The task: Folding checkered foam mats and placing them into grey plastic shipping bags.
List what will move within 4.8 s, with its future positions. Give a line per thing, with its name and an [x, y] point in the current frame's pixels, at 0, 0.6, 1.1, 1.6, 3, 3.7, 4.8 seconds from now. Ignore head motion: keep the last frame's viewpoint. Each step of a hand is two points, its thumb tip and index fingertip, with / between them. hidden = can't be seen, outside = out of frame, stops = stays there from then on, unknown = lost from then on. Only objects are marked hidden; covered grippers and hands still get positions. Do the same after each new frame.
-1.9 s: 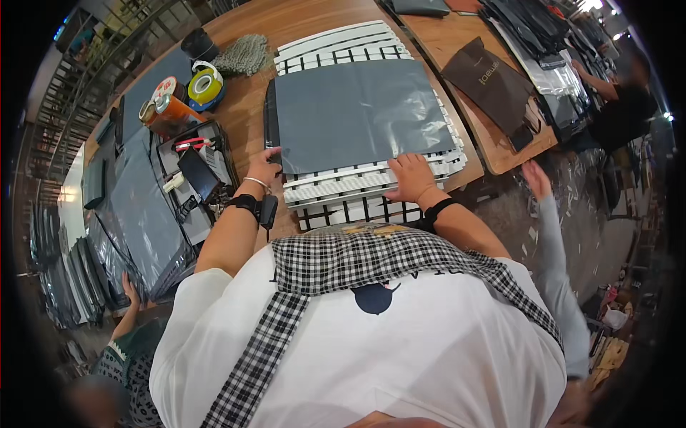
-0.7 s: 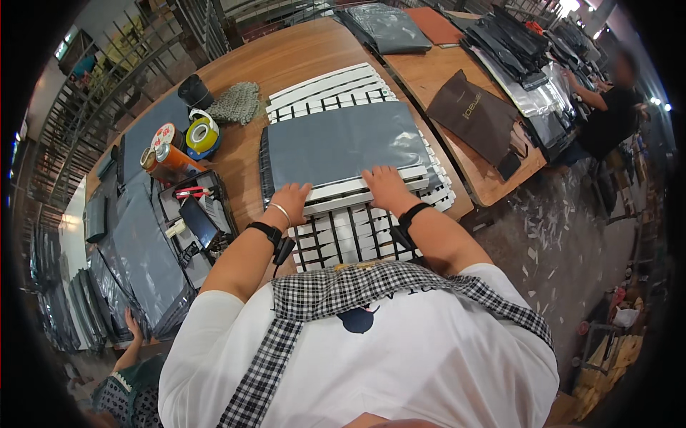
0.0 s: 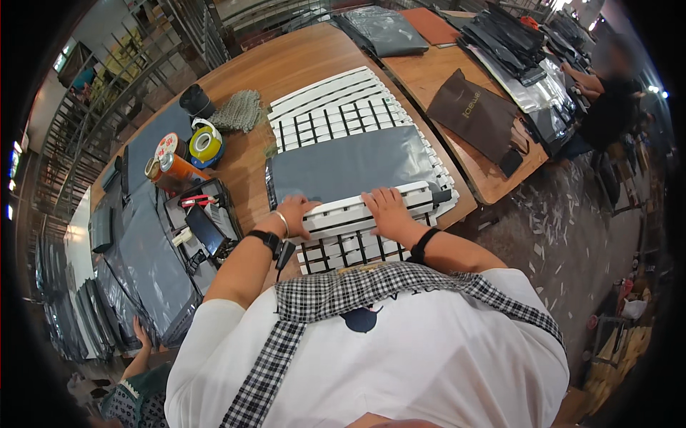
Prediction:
grey plastic shipping bag: [352, 169] [357, 188] [367, 201] [363, 191] [348, 209] [131, 270] [159, 359]
left hand: [306, 236]/[318, 201] [313, 250]/[312, 223] [309, 244]/[313, 208] [308, 210]/[293, 179] [310, 255]/[297, 236] [176, 295]/[158, 294] [209, 264]/[204, 256]
right hand: [373, 225]/[366, 194] [382, 232]/[369, 208] [378, 232]/[367, 204] [374, 212]/[357, 174] [371, 222]/[361, 200] [393, 245]/[388, 226] [381, 213]/[375, 193]

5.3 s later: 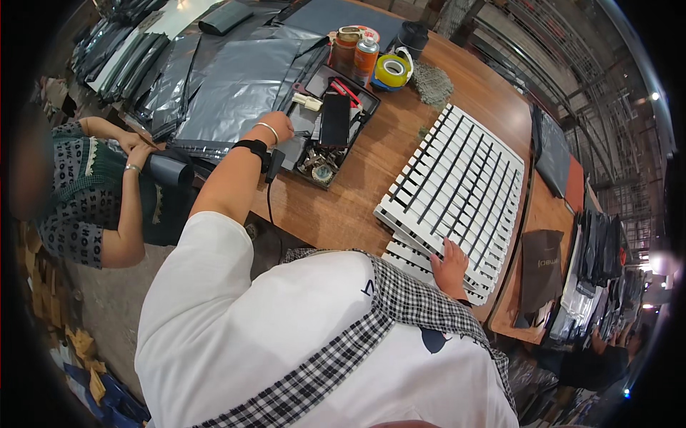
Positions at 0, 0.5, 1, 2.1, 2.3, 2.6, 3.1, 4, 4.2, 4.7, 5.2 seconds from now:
small black label: [301, 134] [310, 122] [321, 106] [473, 238] [473, 238] [473, 238] [473, 238] [473, 238] [473, 238] [473, 238] hidden
left hand: [291, 135]/[289, 133] [289, 128]/[287, 130] [296, 108]/[296, 106] [370, 221]/[383, 212] [372, 222]/[382, 211] [385, 221]/[396, 206] [384, 217]/[391, 214] [374, 222]/[393, 216] [376, 219]/[399, 212] [388, 211]/[395, 209] [384, 217]/[395, 204]
right hand: [433, 256]/[447, 240] [430, 259]/[445, 241] [425, 259]/[443, 244] [418, 257]/[425, 253] [415, 255]/[424, 251] [419, 251]/[431, 248] [423, 260]/[438, 248] [421, 260]/[434, 253] [411, 261]/[429, 243] [423, 255]/[447, 225] [428, 251]/[444, 244]

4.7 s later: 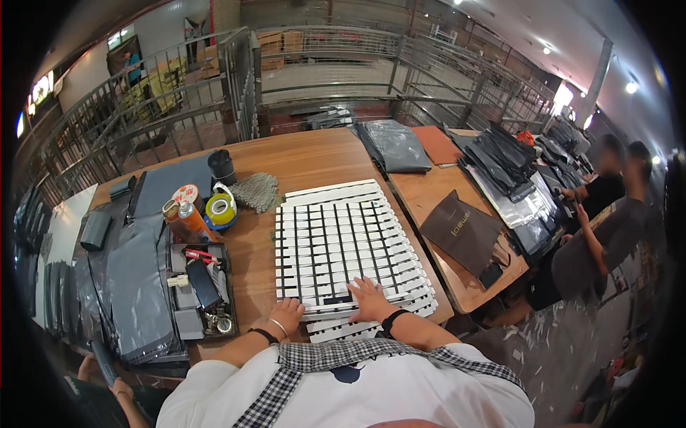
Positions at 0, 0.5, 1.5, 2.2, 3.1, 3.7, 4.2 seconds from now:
white slatted mat with black straps: [332, 255] [334, 257] [337, 264] [337, 263] [336, 281] [336, 295] [328, 302]
left hand: [298, 314]/[301, 308] [298, 321]/[299, 304] [306, 322]/[302, 303] [290, 315]/[295, 291] [288, 317]/[284, 299] [289, 307]/[277, 306] [283, 301]/[271, 292]
right hand: [351, 321]/[350, 285] [353, 315]/[360, 300] [349, 324]/[349, 302] [357, 306]/[360, 285] [350, 318]/[355, 294] [353, 320]/[354, 297] [338, 308]/[348, 286]

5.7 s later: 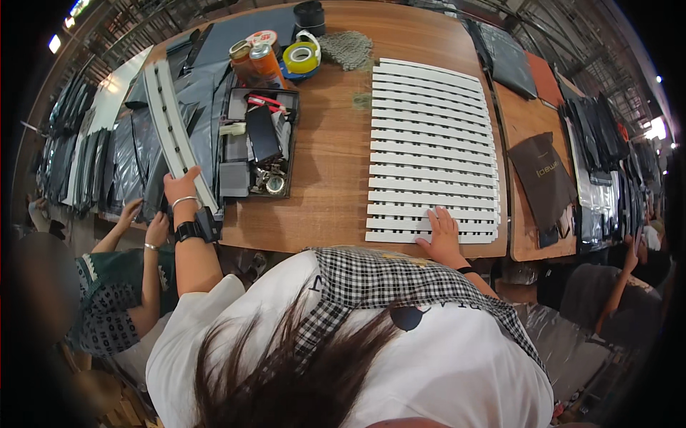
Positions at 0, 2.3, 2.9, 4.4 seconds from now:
white slatted mat with black straps: [175, 134] [409, 205] [412, 204] [417, 207]
grey plastic shipping bag: hidden [184, 119] [424, 99] [405, 147]
left hand: [197, 169]/[180, 174] [162, 104]/[162, 103] [378, 128]/[381, 127] [361, 220]/[374, 189]
right hand: [418, 240]/[429, 211] [422, 218]/[415, 185] [422, 214]/[415, 194] [412, 216]/[412, 194]

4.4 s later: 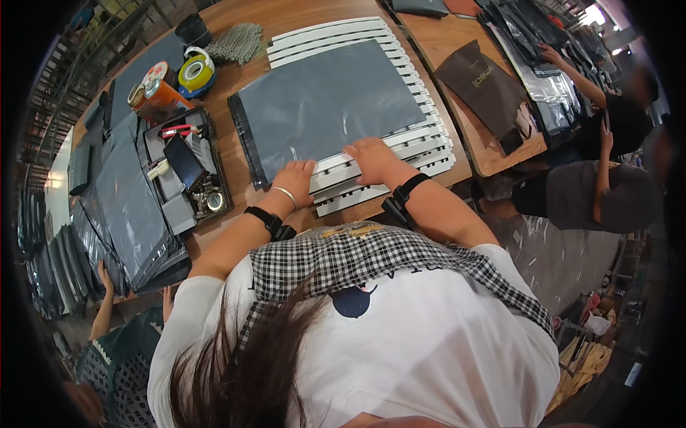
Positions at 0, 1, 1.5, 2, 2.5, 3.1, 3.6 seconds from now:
white slatted mat with black straps: [359, 163] [367, 165] [366, 161] [358, 139] [365, 172] [358, 156] [361, 168]
grey plastic shipping bag: [324, 110] [327, 108] [333, 104] [337, 92] [355, 123] [347, 120] [347, 138]
left hand: [310, 198]/[310, 162] [308, 201]/[310, 165] [304, 196]/[308, 161] [293, 171]/[297, 138] [296, 203]/[305, 166] [298, 184]/[302, 152] [303, 200]/[311, 167]
right hand: [358, 174]/[349, 152] [415, 122]/[423, 124] [380, 154]/[383, 129] [358, 139]/[347, 123] [363, 183]/[356, 162] [366, 173]/[356, 145] [378, 177]/[367, 157]

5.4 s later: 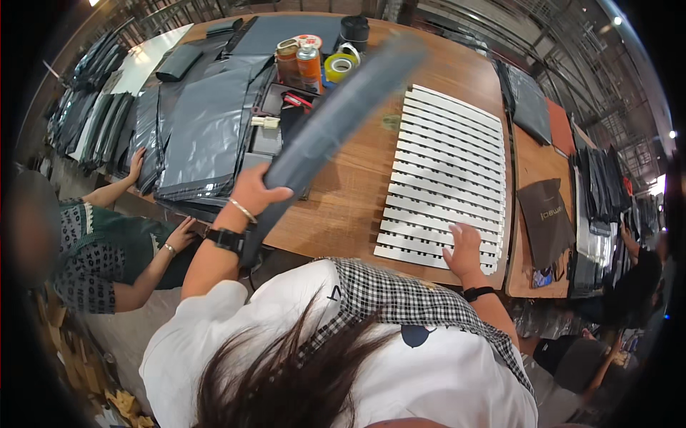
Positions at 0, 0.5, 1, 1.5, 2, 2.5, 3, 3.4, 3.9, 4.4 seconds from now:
grey plastic shipping bag: [327, 134] [203, 170] [201, 174] [158, 211] stops
small black label: hidden hidden hidden hidden [265, 149] [347, 153] [366, 187] [352, 158] [362, 145] [355, 162]
white slatted mat with black straps: [448, 173] [448, 173] [448, 173] [447, 172] [448, 178] [448, 178] [449, 183] [463, 175] [497, 201] [442, 202]
left hand: [290, 193]/[279, 175] [213, 199]/[204, 202] [205, 172]/[193, 180] [258, 160]/[257, 152] [255, 145]/[253, 146] [336, 152]/[338, 148] [354, 184]/[355, 180] [341, 154]/[341, 155] [349, 145]/[350, 145] [341, 159]/[342, 158]
right hand: [445, 250]/[452, 227] [431, 263]/[440, 246] [427, 267]/[435, 242] [433, 264]/[439, 246] [431, 266]/[438, 245] [430, 254]/[435, 243] [426, 263]/[432, 251] [463, 221]/[471, 226] [609, 224]/[609, 223] [478, 150]/[495, 133]

